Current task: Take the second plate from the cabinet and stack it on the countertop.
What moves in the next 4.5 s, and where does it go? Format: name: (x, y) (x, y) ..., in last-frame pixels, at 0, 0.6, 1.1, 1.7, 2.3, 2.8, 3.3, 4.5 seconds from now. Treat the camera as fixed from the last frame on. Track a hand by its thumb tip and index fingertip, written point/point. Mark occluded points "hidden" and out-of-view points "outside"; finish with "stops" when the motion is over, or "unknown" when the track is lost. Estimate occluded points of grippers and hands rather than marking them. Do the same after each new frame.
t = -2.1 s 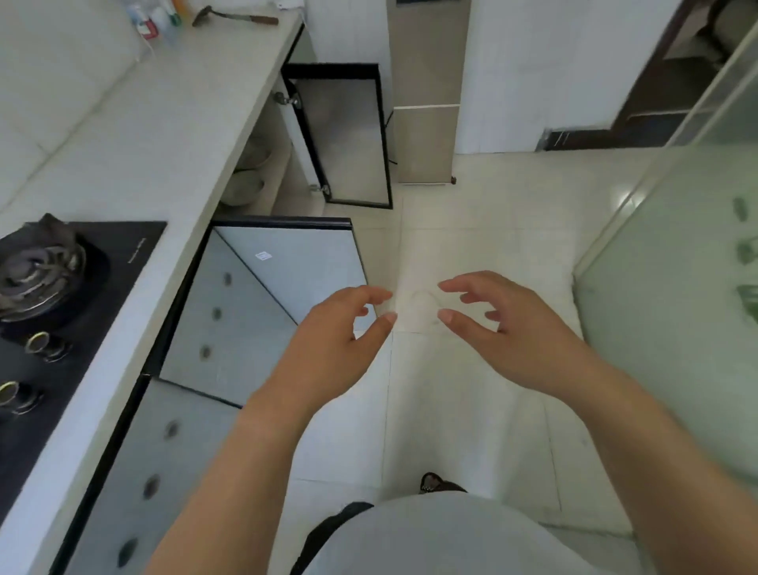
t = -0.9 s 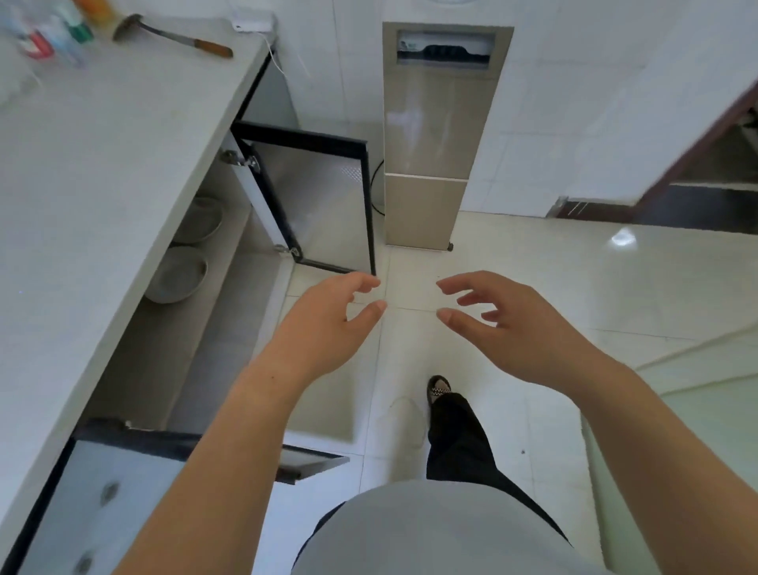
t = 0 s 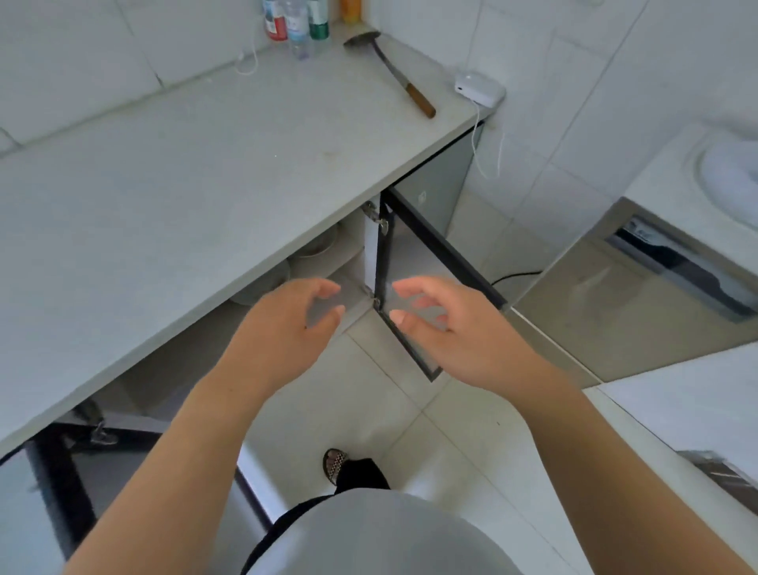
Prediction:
left hand: (342, 303)/(341, 281) (266, 246)/(260, 235) (283, 281)/(276, 274) (275, 315)/(273, 307) (272, 328)/(261, 319) (267, 321)/(254, 315) (269, 324)/(255, 316) (261, 313)/(247, 300)
right hand: (393, 313)/(390, 285) (308, 227)/(299, 209) (307, 263)/(292, 253) (298, 300)/(292, 291) (296, 317)/(291, 312) (278, 299)/(274, 292) (276, 295)/(273, 294) (293, 291)/(290, 272)

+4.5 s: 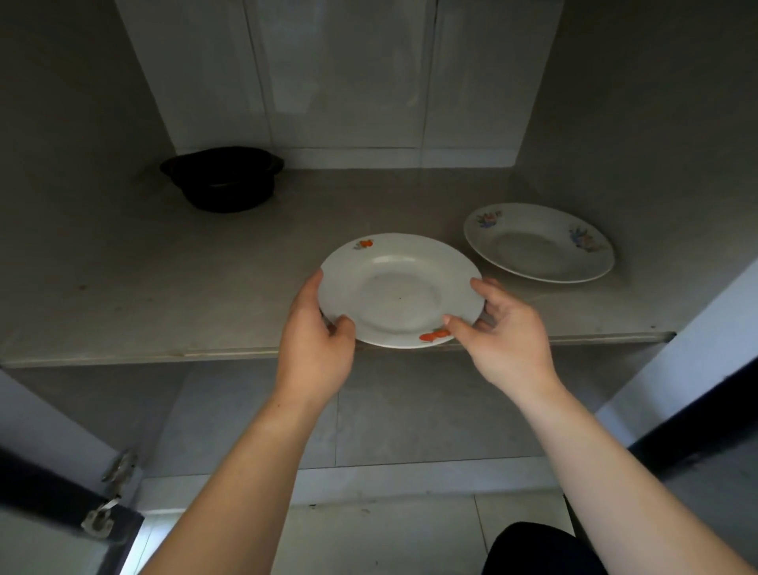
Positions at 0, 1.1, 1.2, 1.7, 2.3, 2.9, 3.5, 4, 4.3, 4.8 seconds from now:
white plate with orange fruit pattern: (402, 290) (388, 339) (380, 341) (299, 367) (104, 463) hidden hidden hidden hidden hidden
left hand: (343, 320)/(336, 270) (316, 354)/(316, 308) (309, 357)/(305, 313) (228, 396)/(186, 343) outside unknown
right hand: (443, 322)/(463, 281) (458, 343)/(465, 306) (450, 343)/(457, 306) (380, 352)/(387, 308) (250, 415)/(250, 353) unknown

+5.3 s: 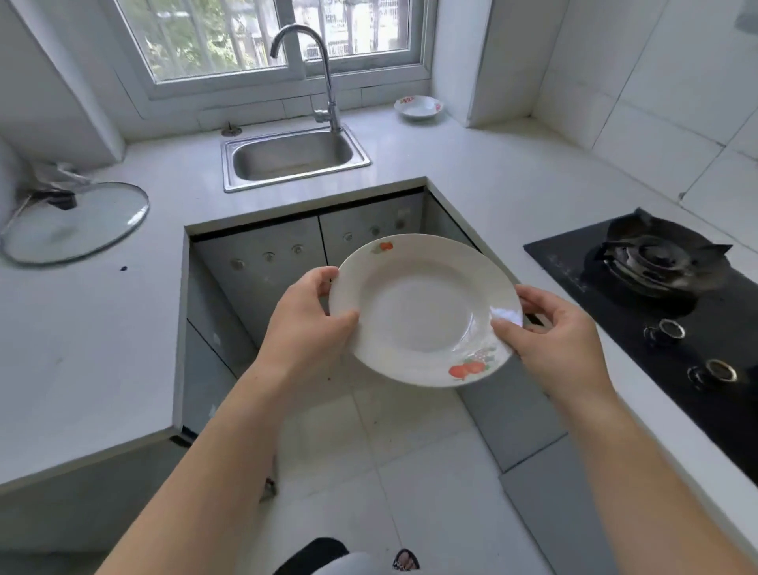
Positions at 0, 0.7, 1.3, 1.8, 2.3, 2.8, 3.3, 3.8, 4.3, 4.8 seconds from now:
white plate with orange fruit pattern: (425, 309) (392, 149) (400, 108) (420, 93) (420, 95) (416, 99) (418, 103) (418, 109) (419, 101) (419, 99)
left hand: (355, 310)/(346, 269) (351, 135)/(349, 117) (371, 95)/(369, 84) (395, 83)/(392, 74) (398, 88)/(393, 83) (395, 94)/(396, 90) (397, 98)/(398, 96) (401, 103)/(397, 98) (411, 101)/(411, 100) (414, 109)/(416, 109)
right hand: (493, 320)/(510, 287) (422, 141)/(430, 124) (424, 100)/(431, 89) (444, 85)/(447, 77) (440, 86)/(441, 81) (435, 93)/(435, 90) (436, 98)/(435, 96) (437, 103)/(438, 101) (426, 101)/(427, 101) (423, 109)/(422, 110)

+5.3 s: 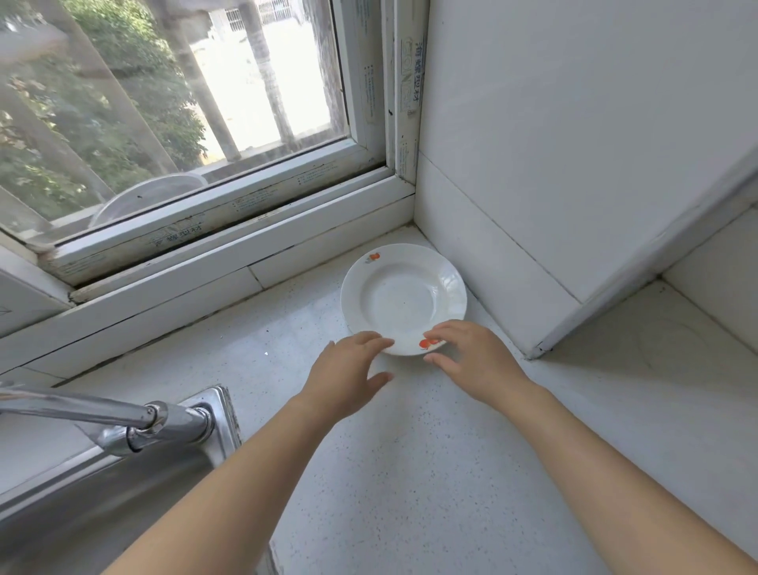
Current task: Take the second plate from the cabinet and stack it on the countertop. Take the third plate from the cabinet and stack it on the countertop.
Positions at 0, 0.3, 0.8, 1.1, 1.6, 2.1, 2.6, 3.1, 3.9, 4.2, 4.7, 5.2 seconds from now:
left hand: (393, 369)/(392, 335) (366, 413)/(358, 371) outside outside unknown
right hand: (426, 353)/(422, 334) (414, 403)/(413, 366) outside/(338, 569) outside unknown

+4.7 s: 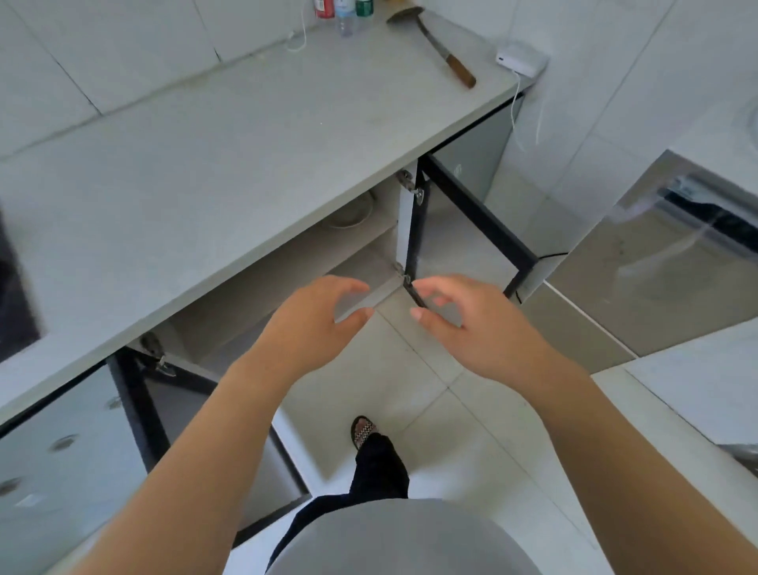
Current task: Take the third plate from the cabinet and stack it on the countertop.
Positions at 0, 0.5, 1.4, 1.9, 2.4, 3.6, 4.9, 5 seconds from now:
white plate with pink and blue flowers: (348, 212) (348, 212) (348, 212) (348, 212) (348, 212) (348, 212) (351, 227) (352, 229)
left hand: (371, 306)/(370, 282) (335, 184)/(335, 172) (382, 175)/(373, 168) (375, 214)/(370, 208) (364, 242)/(360, 234) (337, 259)/(329, 254) (333, 262)/(324, 250) (334, 262)/(322, 249)
right hand: (412, 306)/(409, 279) (366, 184)/(363, 167) (405, 160)/(391, 152) (382, 206)/(375, 199) (371, 235)/(369, 226) (352, 233)/(350, 223) (358, 241)/(356, 240) (358, 243)/(357, 241)

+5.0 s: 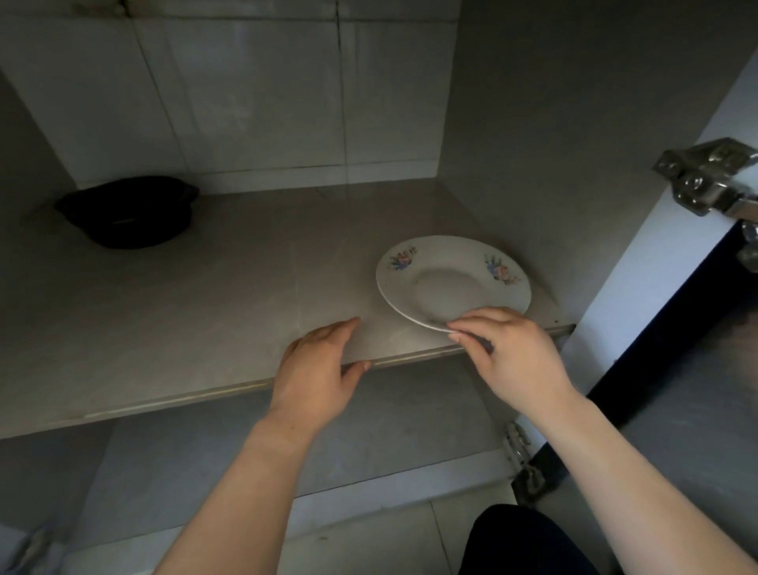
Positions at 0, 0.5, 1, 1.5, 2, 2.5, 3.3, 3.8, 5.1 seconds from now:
white plate with pink and blue flowers: (454, 283) (454, 299) (453, 305) (443, 316) (392, 339) (244, 417) outside hidden hidden
left hand: (370, 357)/(356, 314) (386, 316)/(367, 287) (387, 324)/(370, 287) (382, 332)/(377, 296) (325, 369)/(315, 328) (153, 505)/(132, 426) outside unknown
right hand: (455, 336)/(452, 330) (485, 324)/(488, 304) (515, 322)/(522, 292) (506, 328)/(507, 297) (456, 344)/(459, 308) (333, 385)/(331, 338) outside unknown

